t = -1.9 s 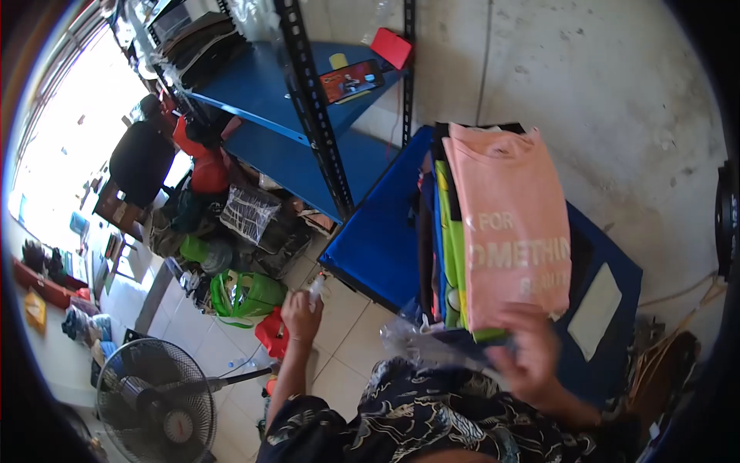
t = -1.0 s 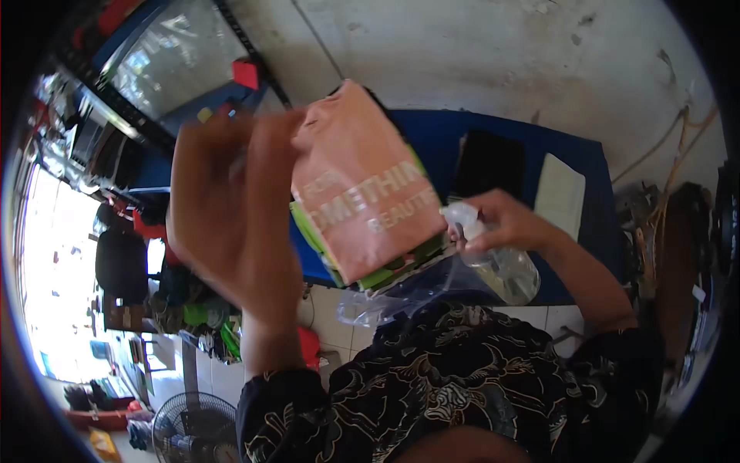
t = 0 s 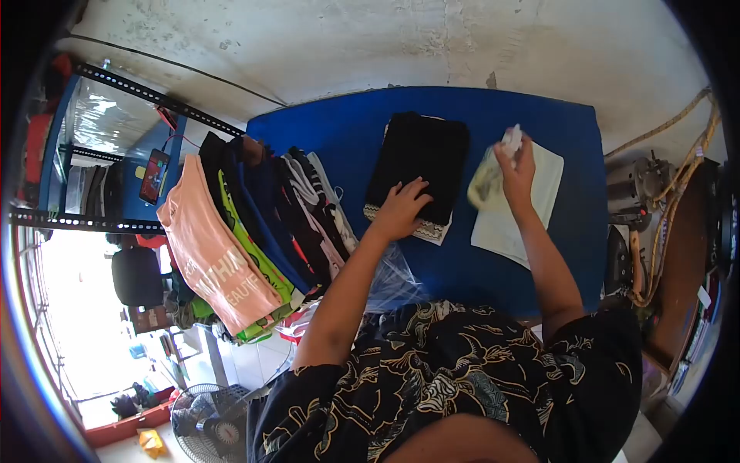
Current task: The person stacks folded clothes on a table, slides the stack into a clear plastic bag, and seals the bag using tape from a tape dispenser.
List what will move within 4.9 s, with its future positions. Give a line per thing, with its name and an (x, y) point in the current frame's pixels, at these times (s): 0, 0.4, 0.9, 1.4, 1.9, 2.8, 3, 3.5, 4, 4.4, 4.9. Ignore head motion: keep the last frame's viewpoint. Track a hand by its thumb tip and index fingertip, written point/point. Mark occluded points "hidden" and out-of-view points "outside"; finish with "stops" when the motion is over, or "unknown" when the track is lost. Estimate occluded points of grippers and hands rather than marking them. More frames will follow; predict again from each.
clear spray bottle: (490, 174) (488, 144) stops
pink printed T-shirt: (214, 249) (214, 249) (214, 249) (214, 249) (214, 249) (187, 238) (141, 210) (148, 250) (197, 275) (237, 245) (249, 236)
folded white garment: (437, 236) (437, 236) (418, 216) (421, 214) (481, 277) (353, 354) (218, 344) (238, 282) (275, 312) stops
folded black garment: (421, 162) (421, 162) (424, 144) (425, 139) (391, 194) stops
folded beige patterned garment: (416, 227) (416, 227) (420, 179) (422, 172) (408, 225) stops
left hand: (422, 215)/(428, 201) (421, 225)/(434, 205) (413, 185)/(417, 185) (405, 170)/(407, 168) (347, 298)/(337, 273) (177, 293)/(181, 276) (94, 248)/(109, 224) (111, 283)/(120, 256) (203, 312)/(197, 289) (210, 193)/(208, 172) (208, 191)/(201, 164)
right hand: (496, 152)/(508, 137) (476, 197)/(485, 188) (445, 196)/(438, 206) (440, 212)/(437, 210) (498, 281)/(491, 261) (380, 389)/(388, 327) (225, 378)/(224, 314) (246, 284)/(238, 259) (243, 277)/(232, 263) (212, 265)/(204, 210) (342, 212)/(348, 176)

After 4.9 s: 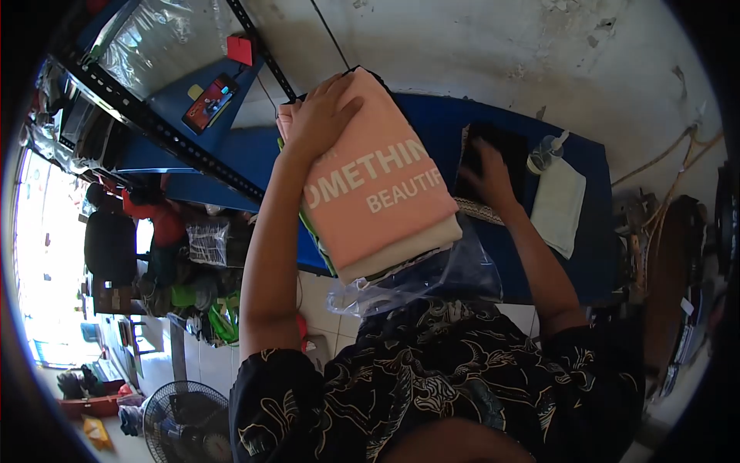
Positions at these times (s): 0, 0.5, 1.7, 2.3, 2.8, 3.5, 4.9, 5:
pink printed T-shirt: (370, 171) (316, 91) (316, 91) (316, 91) (316, 91) (316, 91) hidden hidden
folded black garment: (495, 166) (493, 164) (323, 120) (362, 182) (378, 177) (377, 268) stops
folded pale green towel: (558, 206) (558, 206) (558, 206) (558, 206) (558, 204) (570, 263) (361, 170) (362, 163)
left hand: (357, 103)/(350, 77) (360, 89)/(348, 60) (317, 90)/(310, 61) (296, 149)/(276, 134) (334, 139)/(308, 106) (590, 287)/(604, 262) (324, 125)/(302, 101) (329, 120)/(316, 105)
right hand: (464, 171)/(475, 142) (497, 205)/(486, 181) (430, 66)/(422, 28) (432, 184)/(431, 138) (550, 216)/(567, 210) (556, 268)/(564, 259) (303, 93)/(314, 67) (310, 111)/(324, 97)

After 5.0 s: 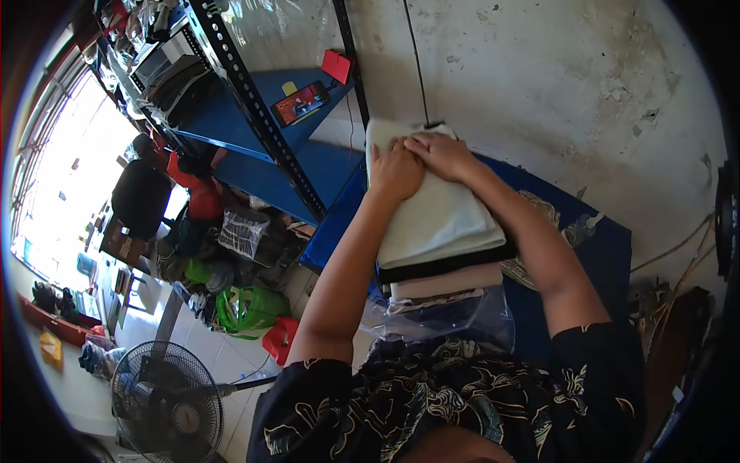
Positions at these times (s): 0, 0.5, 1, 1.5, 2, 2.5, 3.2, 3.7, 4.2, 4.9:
clear plastic bag: (445, 318) (445, 318) (445, 318) (445, 318) (437, 318) (441, 307) (443, 295) (445, 282) (440, 265) (443, 267)
left hand: (419, 154)/(409, 138) (424, 137)/(411, 129) (415, 157)/(395, 138) (400, 157)/(383, 135) (381, 335)/(379, 334) (390, 301)/(379, 299) (399, 270)/(401, 259) (393, 244)/(389, 248) (393, 212)/(392, 185) (384, 202)/(376, 198)
right hand: (407, 142)/(416, 134) (426, 124)/(431, 118) (442, 163)/(454, 132) (455, 157)/(462, 131) (484, 299)/(484, 301) (490, 287)/(504, 288) (490, 257)/(477, 235) (472, 231)/(472, 234) (461, 189)/(460, 180) (463, 177)/(468, 177)

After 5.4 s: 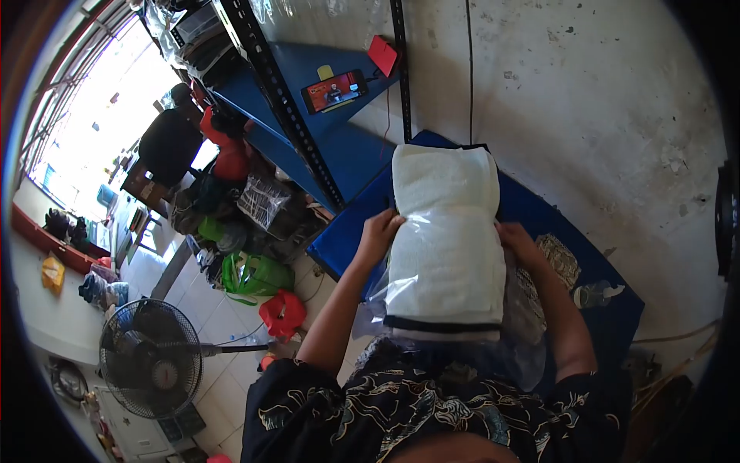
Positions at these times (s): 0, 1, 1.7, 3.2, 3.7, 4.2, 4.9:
folded pale green towel: (445, 234) (445, 234) (448, 249) (448, 259) hidden hidden hidden
stack of folded clothes: (445, 243) (445, 243) (452, 245) (463, 227) (452, 244) (444, 260) (427, 268)
clear plastic bag: (449, 295) (438, 311) (436, 311) (416, 319) (355, 294) (352, 290) hidden
left hand: (400, 218)/(395, 226) (384, 295)/(385, 290) (390, 292)/(390, 287) (412, 235)/(420, 229) (407, 163)/(426, 164) (403, 187)/(424, 176) (445, 185)/(452, 188)
right hand: (495, 228)/(491, 236) (498, 276)/(494, 268) unknown

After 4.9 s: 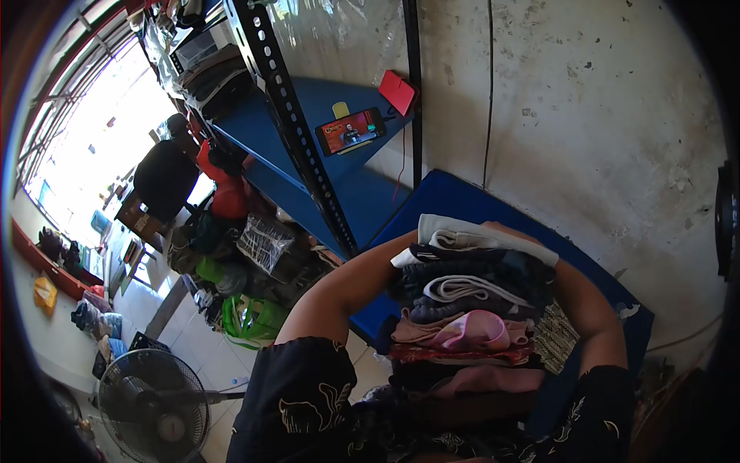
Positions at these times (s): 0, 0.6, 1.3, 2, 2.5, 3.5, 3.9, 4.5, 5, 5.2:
folded pale green towel: hidden hidden hidden hidden hidden (451, 391) (462, 383) (461, 391) (465, 384) (465, 384)
stack of folded clothes: (472, 324) (468, 338) (475, 323) (483, 310) (504, 337) (475, 297) (481, 299) (476, 299) (478, 286) (478, 286)
clear plastic bag: hidden hidden (388, 351) (393, 339) (389, 355) (390, 332) (467, 337) (471, 324) (472, 310) (476, 297)
left hand: (479, 233)/(483, 235) (460, 260)/(469, 253) (457, 246)/(459, 228) (410, 277)/(415, 273) (435, 286)/(439, 272) (397, 337)/(403, 353) (386, 328)/(388, 340) (407, 247)/(402, 233) (401, 213)/(392, 208) (404, 198)/(389, 194)
right hand: (467, 248)/(461, 247) (485, 272)/(482, 269) (512, 247)/(523, 247) (540, 302)/(533, 297) (581, 318)/(573, 310) (524, 376)/(514, 380) (550, 360)/(539, 376) (542, 259)/(545, 254) (555, 222)/(557, 221) (562, 208)/(570, 213)

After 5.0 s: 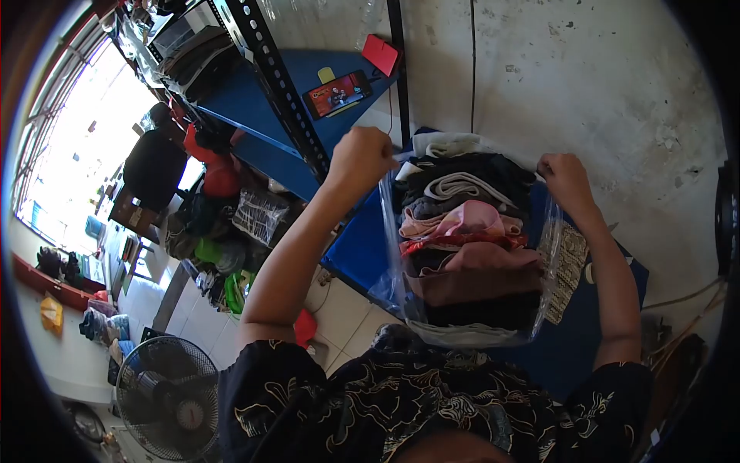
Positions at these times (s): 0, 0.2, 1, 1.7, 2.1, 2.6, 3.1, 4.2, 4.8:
folded black garment: hidden hidden hidden hidden hidden (450, 313) (453, 293) (426, 256) hidden
folded pale green towel: (468, 336) (468, 336) (468, 336) (449, 343) (462, 302) (472, 223) (460, 234) (445, 242) (431, 244)
stack of folded clothes: (472, 241) (472, 241) (472, 241) (475, 247) (482, 239) (469, 242) (453, 260) (433, 258) (438, 247)
clear plastic bag: (468, 255) (471, 241) (483, 216) (472, 226) (477, 209) (467, 246) (445, 274) (419, 273) (433, 256)
left hand: (393, 165)/(384, 161) (395, 149)/(380, 147) (368, 157)/(371, 194) (331, 216)/(340, 204) (408, 208)/(421, 195) (430, 174)/(444, 185) (367, 295)/(371, 264) (470, 301)/(487, 278) (374, 238)/(353, 223)
right hand: (543, 169)/(544, 169) (548, 156)/(557, 160) (599, 182)/(594, 198) (619, 265)/(614, 252) (530, 239)/(521, 229) (529, 196)/(513, 195) (466, 162)/(471, 159) (408, 173)/(413, 166) (472, 194)/(480, 229)

